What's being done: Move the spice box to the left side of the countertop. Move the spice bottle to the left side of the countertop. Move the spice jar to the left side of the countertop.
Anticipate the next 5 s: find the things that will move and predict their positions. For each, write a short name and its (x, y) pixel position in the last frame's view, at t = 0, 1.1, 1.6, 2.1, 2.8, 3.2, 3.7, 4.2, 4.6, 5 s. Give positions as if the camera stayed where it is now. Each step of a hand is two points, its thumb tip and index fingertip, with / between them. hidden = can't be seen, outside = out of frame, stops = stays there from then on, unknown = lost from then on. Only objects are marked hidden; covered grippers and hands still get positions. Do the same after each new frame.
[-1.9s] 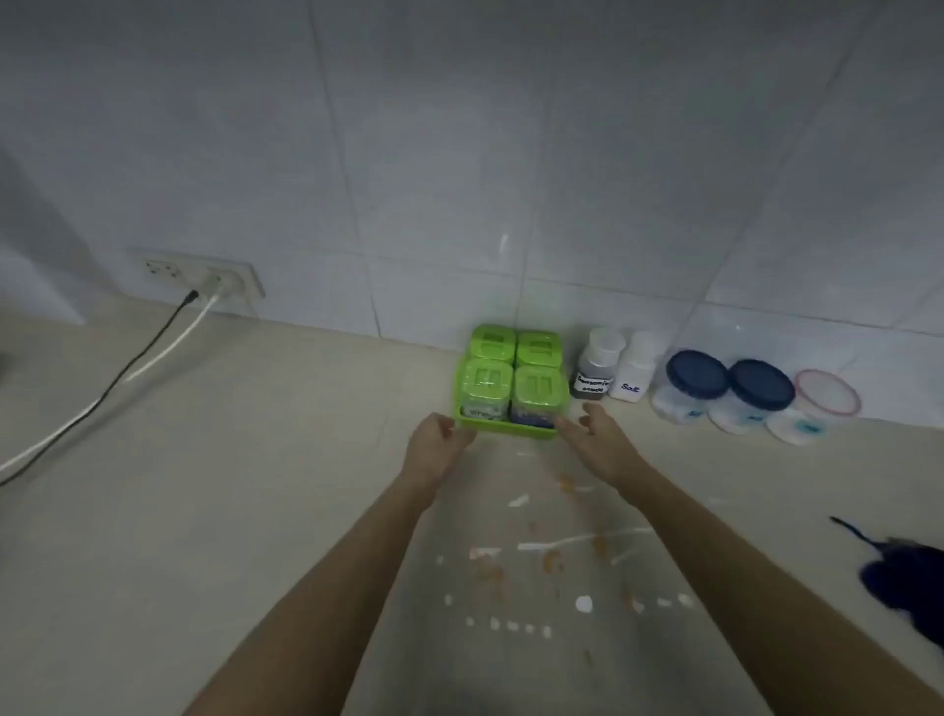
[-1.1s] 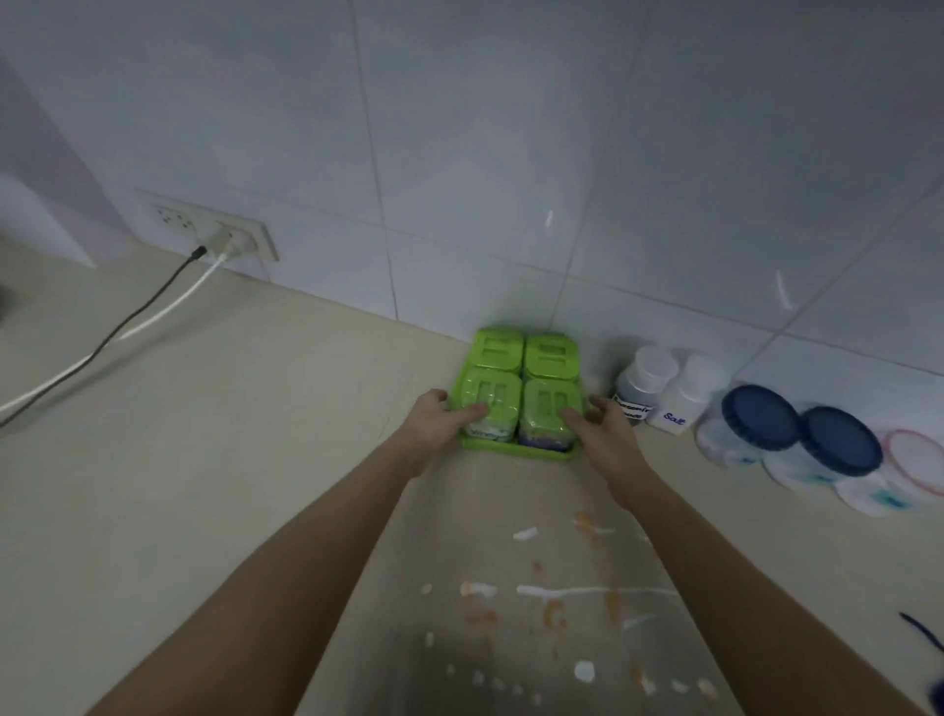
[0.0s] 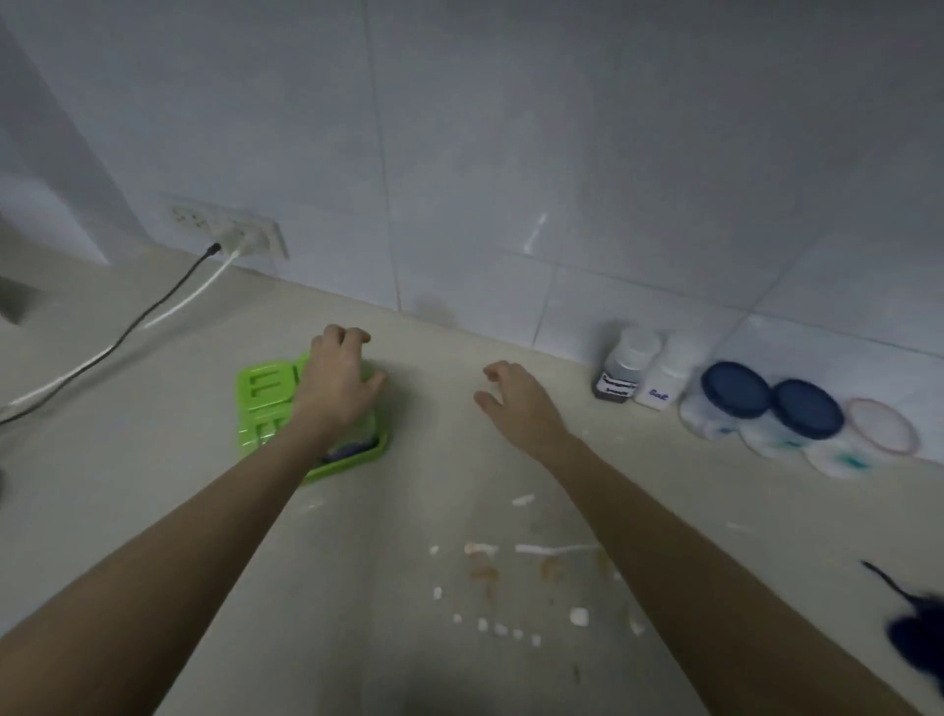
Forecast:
clear bottle of dark pepper: (624, 366) (584, 370) (404, 357) (395, 355) (388, 343) stops
white salt bottle: (668, 375) (632, 373) (457, 357) (432, 354) (437, 344) stops
spice jar with blue lid: (726, 400) (726, 400) (726, 400) (726, 400) (726, 400) (740, 399) (713, 401) (477, 412) (425, 404) (420, 397)
spice jar with blue lid: (795, 418) (795, 418) (795, 418) (795, 418) (795, 418) (774, 418) (762, 422) (562, 407) (476, 401) (476, 395)
left hand: (376, 373)/(360, 342) (589, 366)/(585, 329) (411, 348)/(396, 318) (398, 348)/(388, 314) (610, 387)/(606, 352) (744, 434)/(725, 359) (734, 424)/(715, 372) (499, 427)/(472, 376) (435, 421)/(409, 381) (434, 418)/(405, 388)
right hand: (479, 394)/(487, 374) (635, 368)/(643, 332) (461, 353)/(462, 315) (427, 348)/(431, 310) (722, 420)/(740, 386) (802, 431)/(804, 379) (784, 445)/(777, 380) (569, 437)/(574, 376) (472, 428)/(479, 374) (458, 417)/(476, 364)

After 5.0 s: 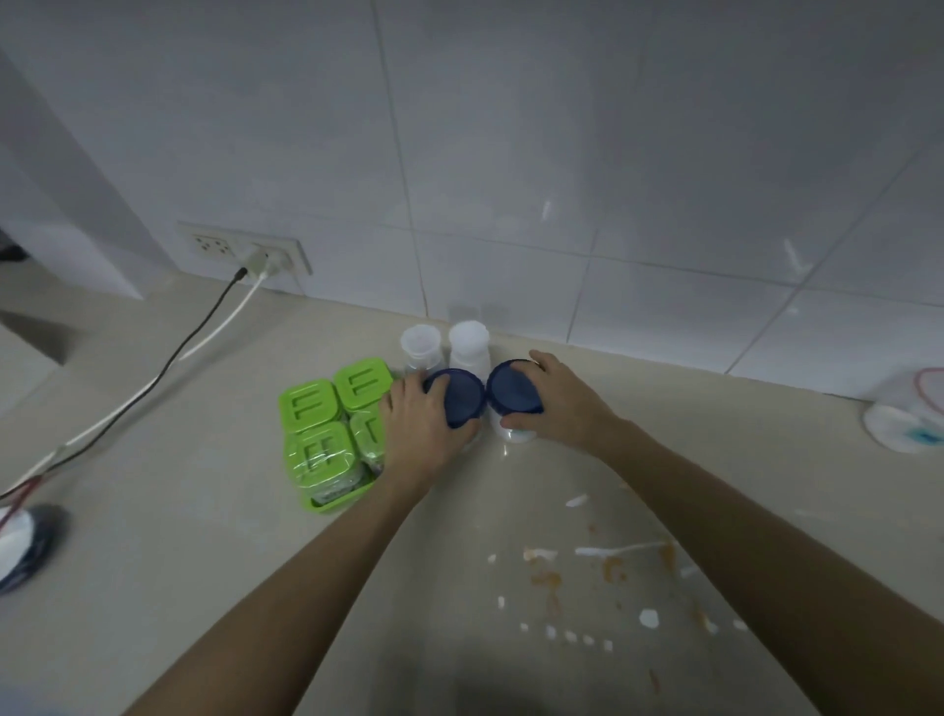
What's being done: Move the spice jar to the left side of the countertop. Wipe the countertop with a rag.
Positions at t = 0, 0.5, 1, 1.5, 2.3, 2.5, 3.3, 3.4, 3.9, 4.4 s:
clear spice jar with red rim: (910, 412) (910, 412) (910, 412) (906, 409) (689, 460) (584, 466) (476, 462) stops
left hand: (478, 426)/(444, 397) (636, 487)/(632, 461) (854, 516)/(815, 473) (862, 485)/(814, 466) (599, 538)/(573, 509) (522, 560)/(494, 535) (471, 589)/(468, 561) (511, 625)/(512, 597) outside outside
right hand: (501, 422)/(514, 366) (700, 462)/(718, 419) outside (921, 429)/outside (706, 503)/(716, 430) (593, 513)/(601, 436) (490, 516)/(516, 447) (538, 552)/(558, 492) outside outside

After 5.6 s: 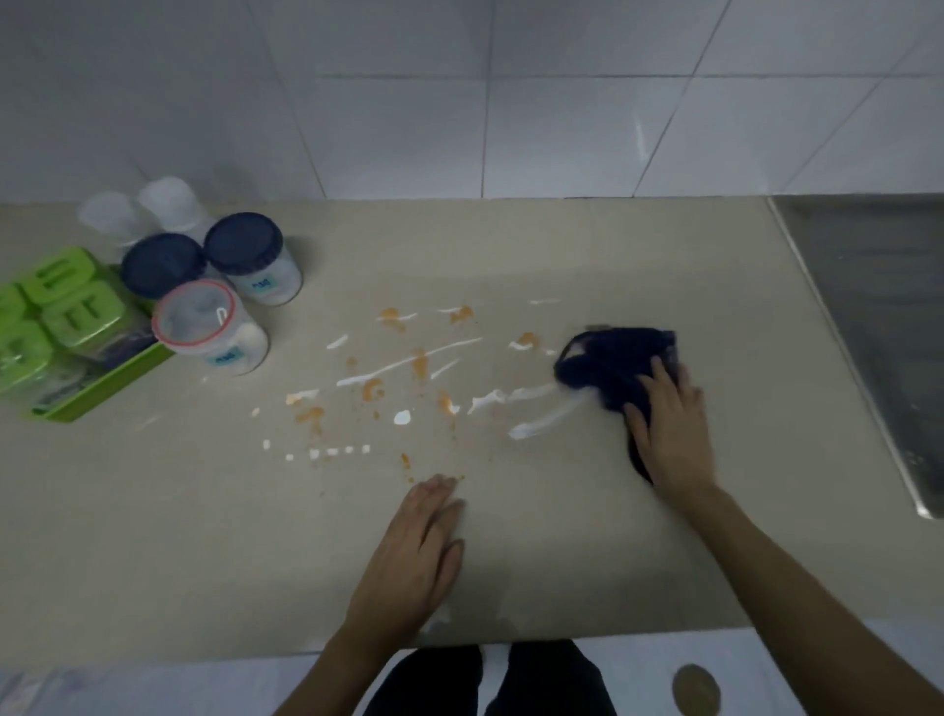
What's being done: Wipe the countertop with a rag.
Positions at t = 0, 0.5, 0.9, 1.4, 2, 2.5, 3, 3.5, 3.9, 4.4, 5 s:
dark blue rag: (622, 372) (480, 397) (493, 379) (552, 393) (514, 402) (413, 400) (316, 419) (315, 431) (440, 331) (475, 297) (558, 313)
left hand: (461, 541)/(458, 503) (411, 529)/(412, 491) (362, 528)/(360, 494) (299, 517)/(288, 486) (254, 530)/(212, 486) (241, 527)/(197, 486) (242, 524)/(191, 483) (246, 518)/(198, 475) (265, 470)/(229, 432) (263, 469)/(230, 431) (268, 473)/(239, 435)
right hand: (630, 404)/(635, 383) (497, 448)/(495, 417) (470, 438)/(476, 402) (520, 452)/(524, 418) (476, 462)/(474, 425) (396, 443)/(384, 412) (299, 452)/(290, 422) (303, 468)/(289, 442) (390, 366)/(394, 346) (435, 321)/(440, 299) (508, 339)/(522, 323)

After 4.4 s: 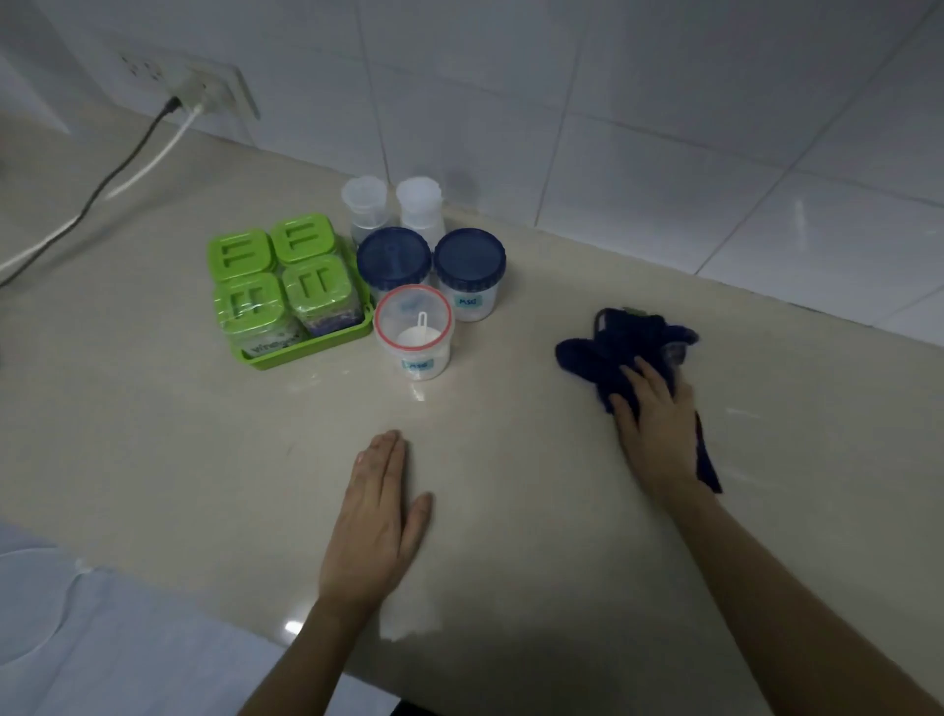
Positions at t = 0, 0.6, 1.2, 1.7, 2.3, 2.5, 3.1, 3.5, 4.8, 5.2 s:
dark blue rag: (631, 363) (748, 422) (829, 464) (827, 433) (892, 538) (712, 497) (666, 435) (839, 505) (657, 533) (607, 537)
left hand: (426, 492)/(402, 439) (430, 499)/(408, 445) (546, 528)/(534, 472) (544, 529)/(537, 473) (548, 528)/(536, 472) (544, 526)/(535, 470) (520, 519)/(501, 471) (518, 517)/(501, 468) (456, 524)/(438, 473) (463, 530)/(436, 470)
right hand: (623, 396)/(631, 373) (701, 445)/(715, 430) (786, 493)/(797, 474) (787, 472)/(789, 452) (837, 567)/(842, 547) (655, 535)/(661, 504) (624, 473)/(631, 444) (798, 537)/(806, 517) (620, 572)/(615, 528) (615, 578)/(608, 537)

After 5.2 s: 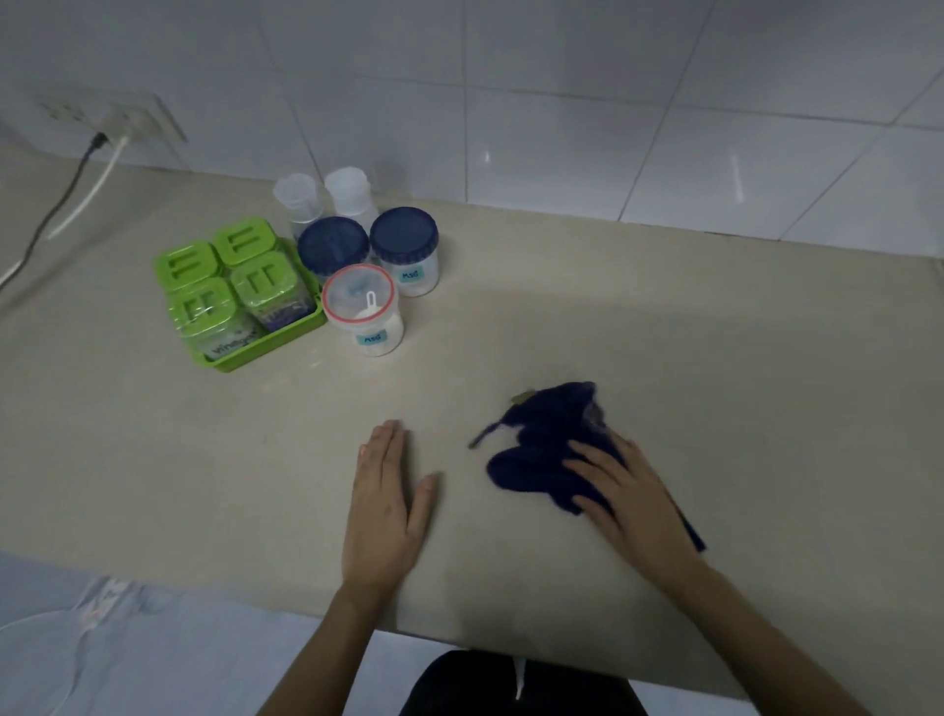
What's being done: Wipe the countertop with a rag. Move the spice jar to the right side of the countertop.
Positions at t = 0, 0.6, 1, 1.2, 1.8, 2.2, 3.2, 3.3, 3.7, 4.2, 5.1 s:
clear spice jar with red rim: (364, 309) (364, 309) (364, 309) (364, 309) (364, 309) (364, 309) (364, 309) (364, 309) (368, 307) (401, 314) (766, 245)
dark blue rag: (555, 444) (527, 446) (589, 417) (488, 426) (707, 478) (867, 511) (904, 517) stops
left hand: (433, 472)/(402, 426) (441, 478)/(406, 432) (440, 480)/(405, 436) (442, 483)/(415, 437) (698, 548)/(670, 482) (785, 571)/(745, 503) (418, 436)/(397, 405) (399, 425)/(378, 393) (378, 415)/(351, 383) (380, 414)/(354, 385) (647, 372)/(621, 339)
right hand: (580, 493)/(569, 460) (557, 500)/(547, 466) (587, 467)/(584, 432) (503, 491)/(495, 456) (772, 559)/(762, 522) outside/(943, 566) (523, 460)/(534, 416) (473, 422)/(476, 373) (338, 342)/(371, 273) (378, 341)/(403, 280) (768, 255)/(818, 211)

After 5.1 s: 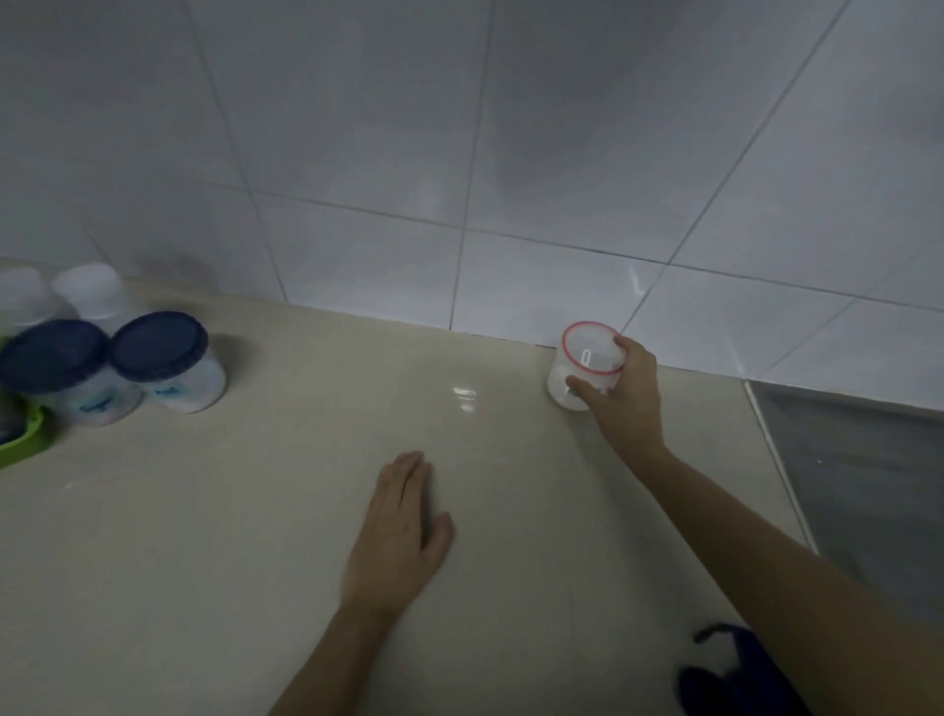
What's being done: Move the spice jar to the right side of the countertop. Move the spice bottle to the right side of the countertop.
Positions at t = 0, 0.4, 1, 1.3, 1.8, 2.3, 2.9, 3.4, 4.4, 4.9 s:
spice jar with blue lid: (69, 371) (69, 371) (69, 371) (69, 371) (59, 365) (134, 381) (415, 356) (483, 330) stops
spice jar with blue lid: (168, 360) (168, 360) (168, 360) (168, 360) (154, 356) (262, 354) (506, 339) (540, 335) (556, 342) (509, 340)
clear spice jar with red rim: (587, 363) (598, 351) (615, 348) stops
left hand: (443, 514)/(425, 469) (447, 514)/(423, 467) (211, 513)/(207, 458) (12, 437)/(0, 390) (48, 380)/(22, 350) (129, 404)/(113, 354) (432, 373)/(406, 329) (496, 347)/(474, 303) (439, 342)/(420, 328) (166, 361)/(171, 346)
right hand: (571, 381)/(615, 339) (587, 368)/(625, 330) (509, 387)/(530, 349) (270, 400)/(297, 366) (132, 389)/(148, 330) (245, 383)/(268, 328) (499, 354)/(512, 310) (540, 347)/(546, 306) (565, 400)/(557, 350) (299, 400)/(286, 351)

